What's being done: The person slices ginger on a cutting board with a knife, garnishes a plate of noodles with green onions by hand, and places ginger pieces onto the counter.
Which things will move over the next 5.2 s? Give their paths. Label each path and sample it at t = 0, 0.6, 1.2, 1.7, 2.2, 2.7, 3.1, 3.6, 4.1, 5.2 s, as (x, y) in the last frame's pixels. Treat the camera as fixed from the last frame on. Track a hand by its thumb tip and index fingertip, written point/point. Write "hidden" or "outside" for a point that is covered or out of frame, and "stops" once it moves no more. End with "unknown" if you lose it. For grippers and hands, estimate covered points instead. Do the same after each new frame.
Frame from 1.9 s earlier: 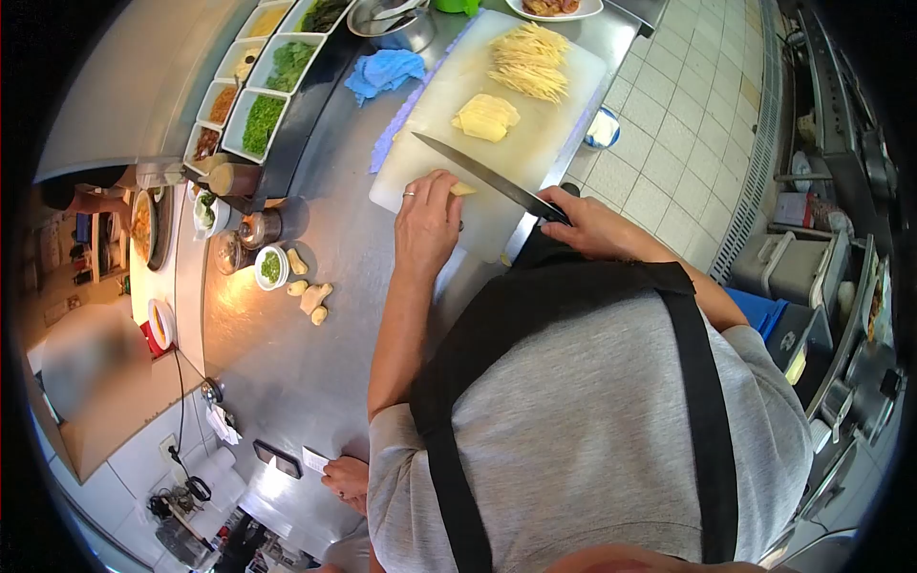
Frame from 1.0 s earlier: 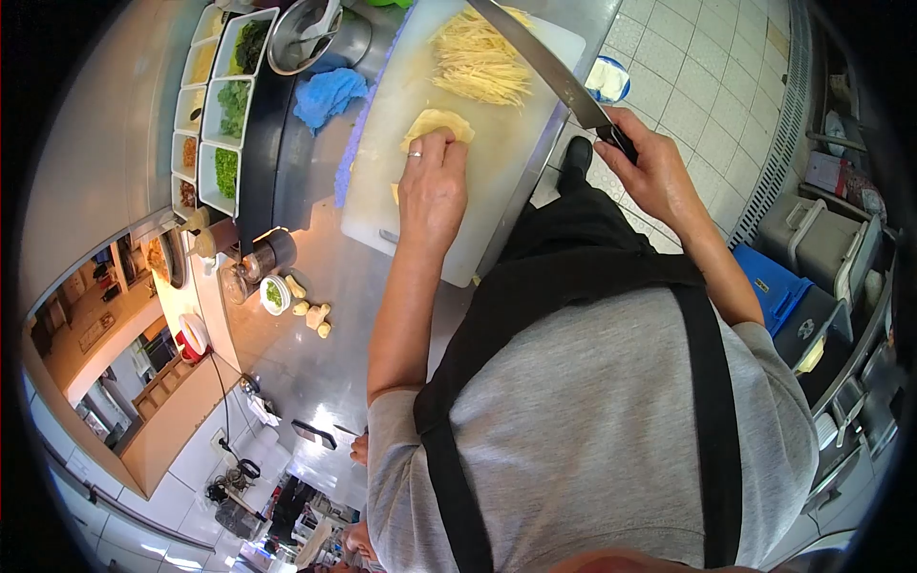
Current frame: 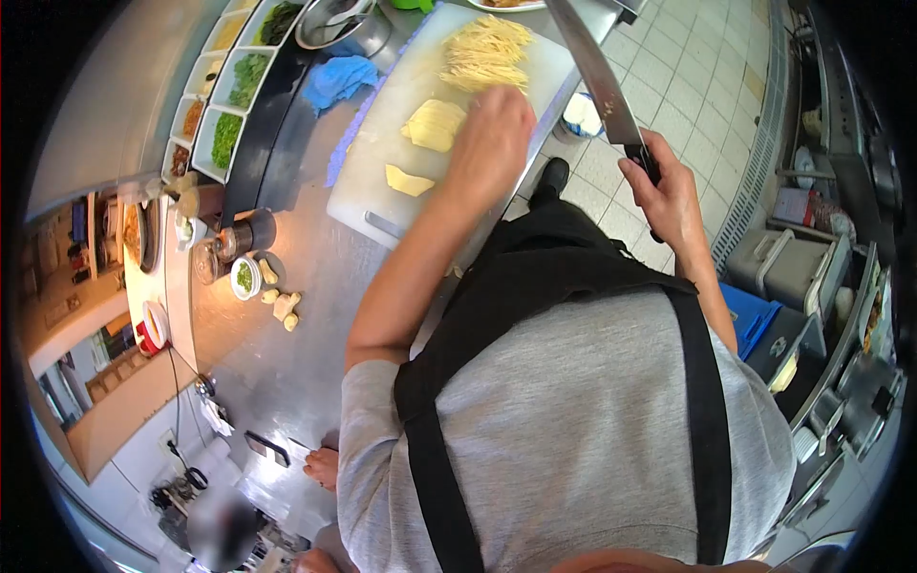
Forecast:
chef's knife with black handle: (608, 95) (467, 176) (445, 179) (439, 177) (442, 178) (443, 180) (448, 180) (448, 180) (446, 178) (435, 174)
left hand: (530, 121)/(525, 116) (403, 214)/(386, 193) (419, 188)/(397, 172) (418, 185)/(398, 171) (419, 186)/(397, 172) (421, 189)/(400, 174) (419, 185)/(394, 169) stops
right hand: (621, 162)/(627, 137) (535, 214)/(520, 190) (514, 209)/(500, 186) (502, 205)/(508, 191) (513, 206)/(508, 191) (516, 209)/(518, 195) (514, 211)/(519, 198) (516, 212)/(521, 200) (517, 213)/(522, 201) (502, 203)/(510, 190)

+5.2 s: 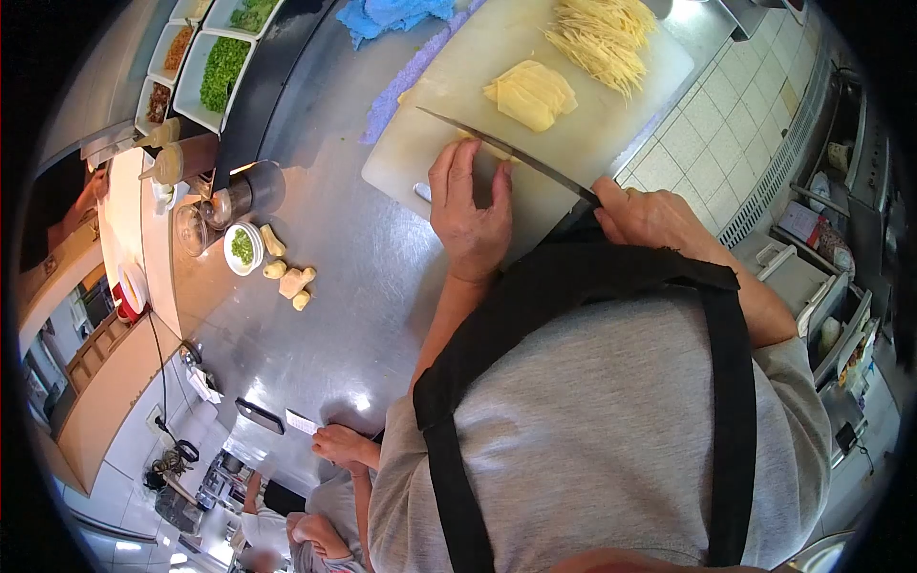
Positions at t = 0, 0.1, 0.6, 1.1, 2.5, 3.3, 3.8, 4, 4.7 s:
chef's knife with black handle: (523, 156) (522, 155) (506, 148) (513, 149) (518, 155) (511, 149) (499, 143) (492, 144) (502, 148)
peeled ginger block: (493, 150) (492, 150) (493, 151) (506, 159) (502, 157) (496, 156) (496, 154) (499, 157) (520, 173)
right hand: (602, 213)/(614, 201) (599, 212)/(611, 198) (580, 201)/(588, 186) (585, 198)/(591, 184) (593, 211)/(604, 195) (585, 204)/(592, 189) (568, 191)/(572, 177) stops

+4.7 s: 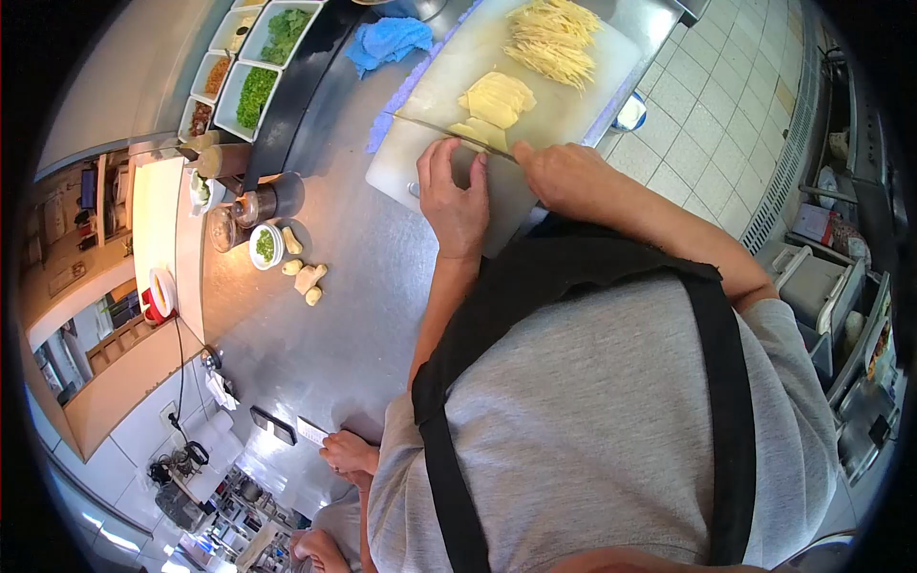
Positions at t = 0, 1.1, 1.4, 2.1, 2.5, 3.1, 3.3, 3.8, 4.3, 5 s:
chef's knife with black handle: (473, 143) (538, 127) (612, 176) (576, 153) (582, 155) (589, 156) (596, 155) (611, 152) (613, 153) (590, 159)
long ginger slice: (466, 132) (466, 132) (482, 132) (482, 113) (488, 107) (490, 120) (501, 123) (477, 109) (474, 106) (487, 114)
thin ginger slice: (489, 132) (489, 132) (496, 136) (492, 110) (499, 111) (499, 119) (507, 119) (503, 110) (503, 110) hidden
left hand: (481, 159)/(457, 142) (465, 164)/(449, 142) (478, 137)/(467, 115) (475, 122)/(476, 106) (468, 106)/(477, 93) (468, 123)/(476, 106) (489, 126)/(497, 106) (475, 114)/(471, 95) (474, 112)/(455, 104) (476, 122)/(468, 116)
right hand: (534, 174)/(536, 163) (596, 175)/(600, 164) (656, 200)/(666, 212) (625, 179)/(637, 194) (631, 183)/(645, 196) (634, 183)/(649, 198) (636, 182)/(651, 197) (650, 182)/(663, 201) (650, 181)/(662, 197) (637, 188)/(653, 203)

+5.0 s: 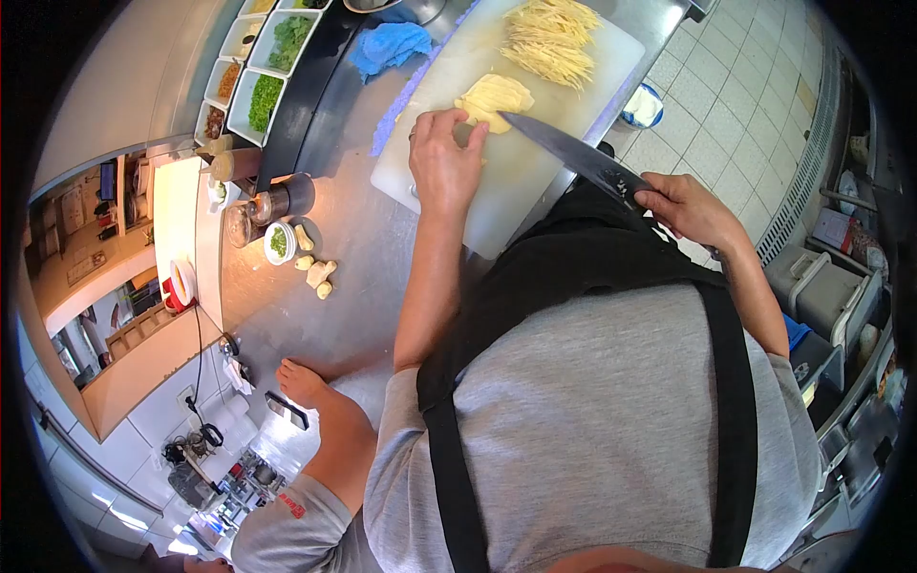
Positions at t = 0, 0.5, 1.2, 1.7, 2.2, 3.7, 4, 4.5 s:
chef's knife with black handle: (587, 162) (578, 165) (588, 161) (595, 142) (588, 187) (583, 204) (577, 202) (586, 205)
peeled ginger block: (474, 161) (474, 161) (474, 161) (434, 153) (430, 141) stops
long ginger slice: (483, 117) (479, 119) (477, 121) (511, 159) (511, 174) (510, 157) stops
left hand: (473, 126)/(465, 121) (475, 116)/(458, 105) (462, 117)/(449, 109) (486, 161)/(481, 152) (429, 146)/(422, 134) (519, 191)/(519, 183) stops
right hand: (635, 192)/(653, 208) (628, 193)/(642, 198) (636, 199)/(652, 208) (635, 186)/(646, 200) (633, 218)/(648, 233) (621, 235)/(634, 242) (616, 234)/(629, 241) (628, 239)/(642, 244)

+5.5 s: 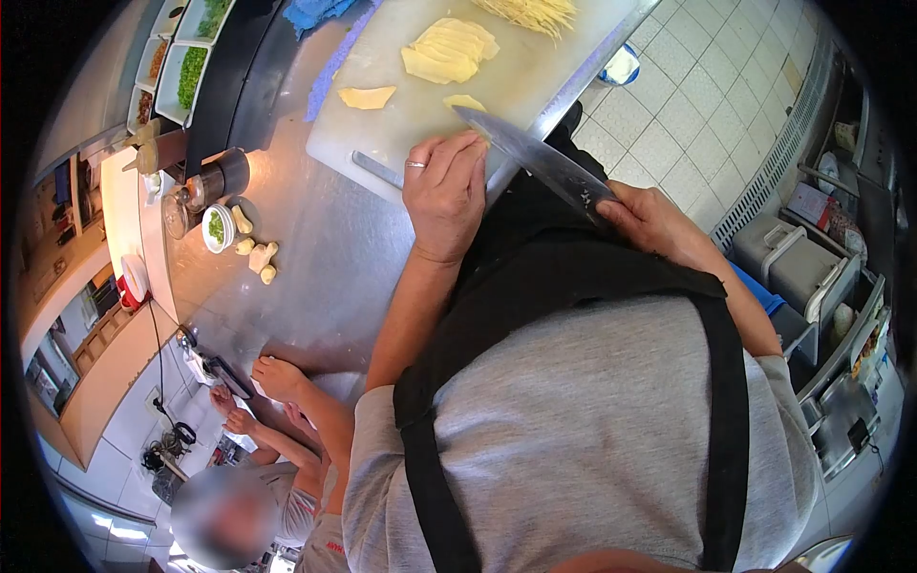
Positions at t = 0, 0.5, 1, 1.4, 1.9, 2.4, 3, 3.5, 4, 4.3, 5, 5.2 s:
chef's knife with black handle: (547, 168) (544, 168) (564, 173) (607, 127) (595, 120) (591, 117) (587, 113) (584, 110) (583, 109) (582, 107) (553, 114) (551, 110)
long ginger slice: (467, 110) (468, 112) (483, 130) (490, 133) (450, 101) (450, 126) (417, 66) (422, 70) (427, 61) hidden hidden hidden
left hand: (480, 152)/(482, 143) (477, 152)/(481, 144) (435, 144)/(431, 134) (477, 142)/(466, 122) (424, 104)/(424, 85) (431, 140)/(433, 125) (411, 76)/(404, 74) (416, 86)/(388, 78) (442, 91)/(430, 80) (447, 9)/outside (432, 97)/(424, 70) (435, 100)/(430, 76)
right hand: (598, 202)/(611, 210) (587, 202)/(604, 208) (623, 215)/(642, 212) (651, 180)/(667, 181) (640, 175)/(655, 173) (639, 171)/(655, 172) (638, 165)/(650, 164) (636, 163)/(647, 162) (634, 161)/(648, 160) (636, 160)/(648, 155) (617, 158)/(634, 158) (622, 159)/(633, 159)

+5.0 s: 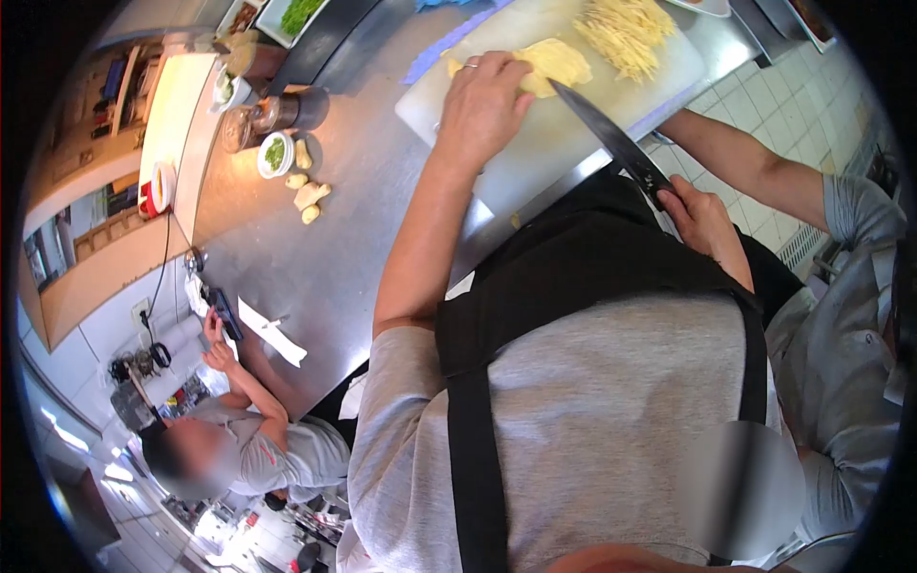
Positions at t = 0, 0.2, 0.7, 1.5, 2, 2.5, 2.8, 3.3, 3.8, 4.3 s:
chef's knife with black handle: (619, 145) (617, 142) (602, 95) (442, 160) (431, 158) (429, 150) stops
small oval ginger piece: (295, 180) (295, 180) (295, 180) (295, 180) (295, 180) (295, 180) (300, 194) stops
left hand: (528, 99)/(530, 74) (529, 102)/(532, 81) (498, 128)/(475, 101) (339, 276)/(323, 278) (331, 270)/(317, 270) (300, 171)/(280, 185) (308, 189)/(292, 197) (292, 179)/(283, 177) (282, 179)/(280, 181) (288, 191)/(286, 188)
right hand: (663, 193)/(675, 198) (666, 196)/(674, 200) (643, 155)/(642, 156) (471, 167)/(481, 169) stops

